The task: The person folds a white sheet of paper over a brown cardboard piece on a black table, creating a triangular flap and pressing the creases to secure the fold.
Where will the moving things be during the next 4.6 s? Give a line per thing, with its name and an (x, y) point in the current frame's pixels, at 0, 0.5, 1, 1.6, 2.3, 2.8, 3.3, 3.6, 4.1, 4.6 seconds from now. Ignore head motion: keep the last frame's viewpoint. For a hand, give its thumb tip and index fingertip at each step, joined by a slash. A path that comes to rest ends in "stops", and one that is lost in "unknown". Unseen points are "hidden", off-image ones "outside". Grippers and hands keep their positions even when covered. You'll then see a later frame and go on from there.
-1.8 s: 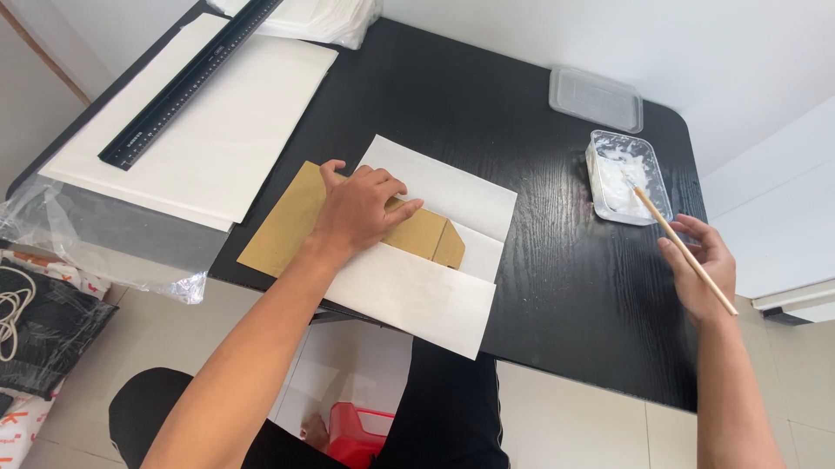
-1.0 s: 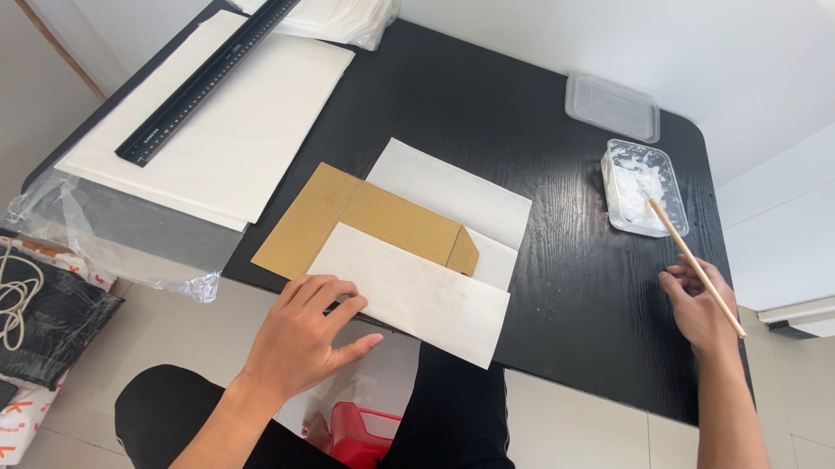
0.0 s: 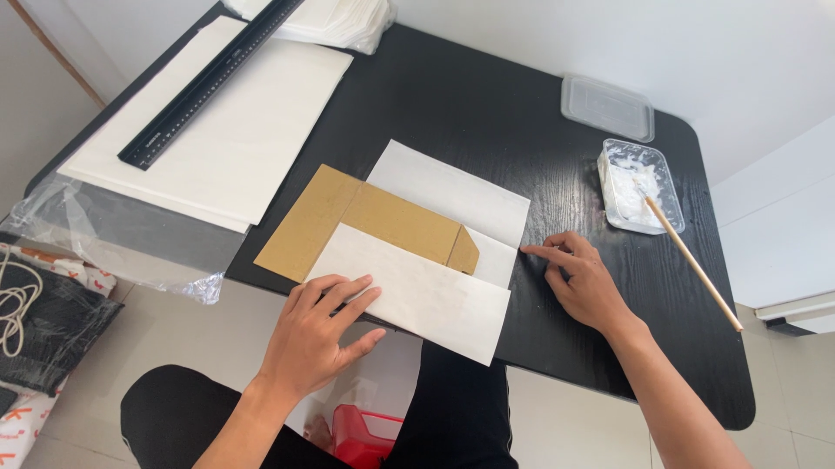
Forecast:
left hand: (382, 332)/(379, 293) (382, 328)/(379, 293) (382, 329)/(379, 293) (382, 327)/(378, 292) (406, 304)/(406, 283) stops
right hand: (552, 266)/(524, 252) (561, 260)/(532, 250) (555, 253)/(525, 218) (479, 145)/(476, 159) (512, 137)/(497, 156) (526, 228)/(518, 191) (499, 243)/(505, 225) (509, 229)/(525, 199) (512, 179)/(546, 150) (464, 145)/(466, 153)

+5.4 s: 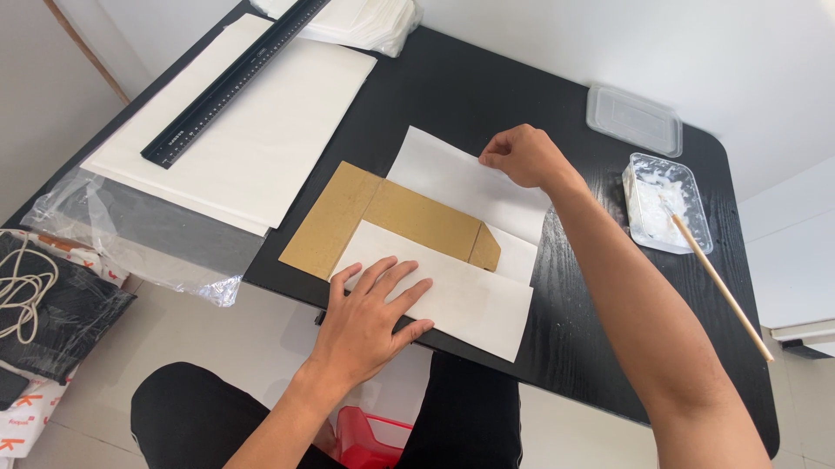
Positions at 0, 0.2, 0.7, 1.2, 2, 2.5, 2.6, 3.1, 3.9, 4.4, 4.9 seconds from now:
white paper sheet: (446, 258) (444, 252) (447, 246) (448, 243) (445, 240) (444, 239) (444, 240) (445, 238) (445, 237) (450, 241) (447, 265)
brown cardboard piece: (381, 220) (381, 216) (381, 203) (357, 206) (346, 203) (346, 203) (346, 203) (346, 203) (346, 203) (352, 199) (369, 182)
left hand: (433, 320)/(428, 287) (436, 317)/(431, 283) (440, 297)/(437, 270) (441, 291)/(439, 265) (441, 288)/(436, 266) (442, 288)/(437, 262) (442, 287)/(437, 261) (443, 288)/(434, 260) (434, 259)/(428, 227) (436, 261)/(431, 230) (413, 266)/(382, 227)
right hand: (485, 162)/(484, 162) (485, 157)/(484, 158) (476, 183)/(477, 187) (468, 216)/(467, 211) (457, 237)/(458, 233) (456, 237)/(456, 236) (457, 236)/(456, 236) (454, 254)/(454, 244) (439, 268)/(447, 233) (495, 316)/(529, 277) (511, 278)/(504, 259)

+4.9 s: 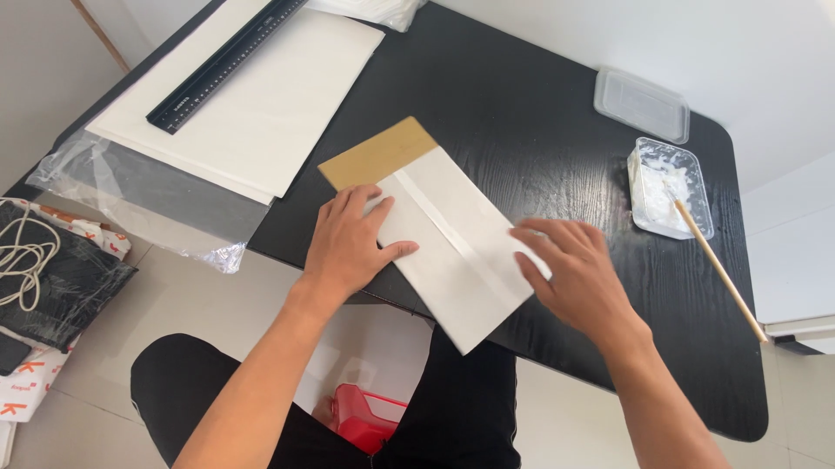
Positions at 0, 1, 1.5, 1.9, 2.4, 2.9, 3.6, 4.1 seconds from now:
white paper sheet: (451, 242) (442, 236) (445, 239) (443, 236) (443, 234) (438, 228) (442, 230) (444, 233)
brown cardboard piece: (377, 155) (424, 134) (424, 131) (427, 127) (429, 129) (412, 126) (414, 131) (416, 135)
left hand: (418, 242)/(388, 204) (395, 231)/(435, 240) (418, 256)/(443, 254) (438, 261)/(442, 262) (424, 226)/(428, 221) (433, 249)/(436, 241) (432, 213)/(426, 206) (434, 220)/(430, 215)
right hand: (515, 256)/(508, 237) (448, 185)/(427, 165) (448, 185)/(427, 164) (450, 184)/(437, 159) (450, 186)/(431, 162) (440, 176)/(415, 156) (446, 182)/(429, 153) (438, 189)/(428, 166)

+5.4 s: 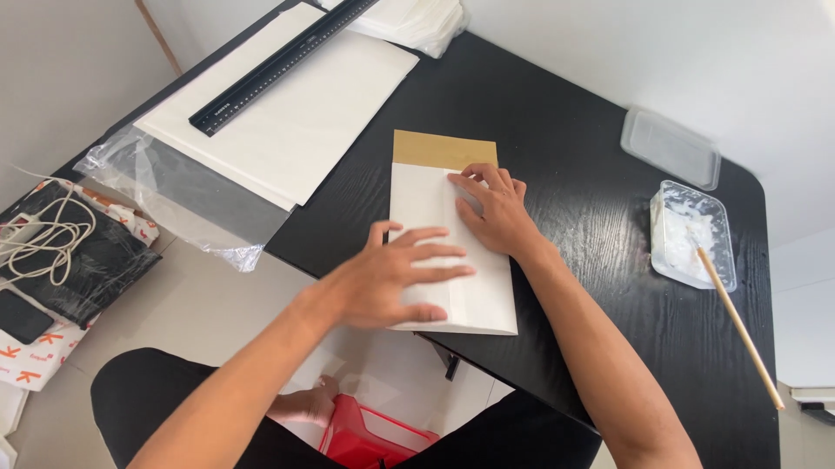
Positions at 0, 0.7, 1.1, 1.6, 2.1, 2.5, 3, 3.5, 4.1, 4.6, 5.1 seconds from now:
left hand: (452, 324)/(471, 278) (457, 223)/(449, 200) (449, 228)/(444, 202) (479, 440)/(492, 374) (448, 261)/(442, 232) (451, 222)/(440, 199) (438, 212)/(434, 185) (449, 260)/(451, 244) (464, 322)/(465, 284) (464, 315)/(471, 271) (465, 319)/(479, 271)
right hand: (459, 204)/(451, 182) (461, 205)/(450, 181) (457, 208)/(443, 182) (468, 200)/(450, 186) (458, 200)/(464, 201) (463, 195)/(461, 192) (466, 200)/(459, 175) stops

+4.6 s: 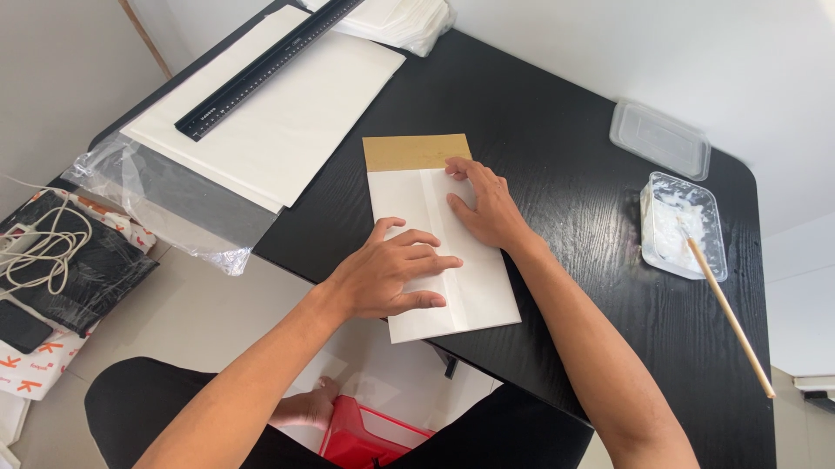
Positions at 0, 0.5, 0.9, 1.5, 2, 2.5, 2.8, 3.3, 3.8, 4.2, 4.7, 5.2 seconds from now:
left hand: (451, 310)/(459, 266) (452, 314)/(466, 266) (436, 276)/(438, 269) (452, 293)/(448, 276) (453, 294)/(445, 274) (444, 281)/(441, 280) (441, 287)/(443, 285) (442, 308)/(447, 301) (444, 314)/(444, 308) (446, 317)/(446, 306) (448, 322)/(442, 309) (444, 288)/(452, 263)

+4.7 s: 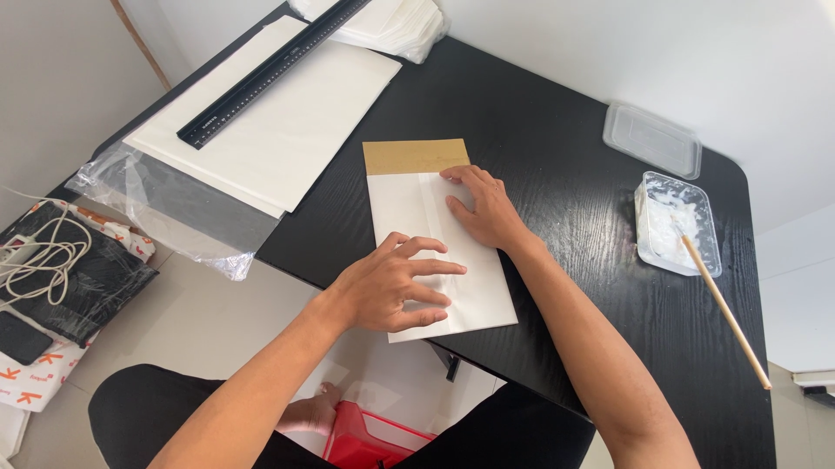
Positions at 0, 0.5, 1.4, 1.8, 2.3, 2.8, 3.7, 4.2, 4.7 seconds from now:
brown cardboard piece: (416, 156) (415, 157) (417, 156) (411, 157) (408, 157) (410, 155) (392, 148) stops
left hand: (448, 322)/(443, 309) (444, 288)/(452, 264) (416, 243)/(424, 234) (418, 244)/(422, 236) (421, 244)/(420, 239) (424, 256)/(423, 264) (418, 274)/(424, 263) (395, 298)/(393, 276) (426, 280)/(430, 254)
right hand: (448, 201)/(442, 178) (447, 201)/(442, 178) (398, 450)/(366, 408) (419, 396)/(410, 352) (396, 380)/(415, 329) (391, 372)/(409, 315) (397, 359)/(416, 311) (403, 360)/(418, 317) (405, 360)/(421, 322)

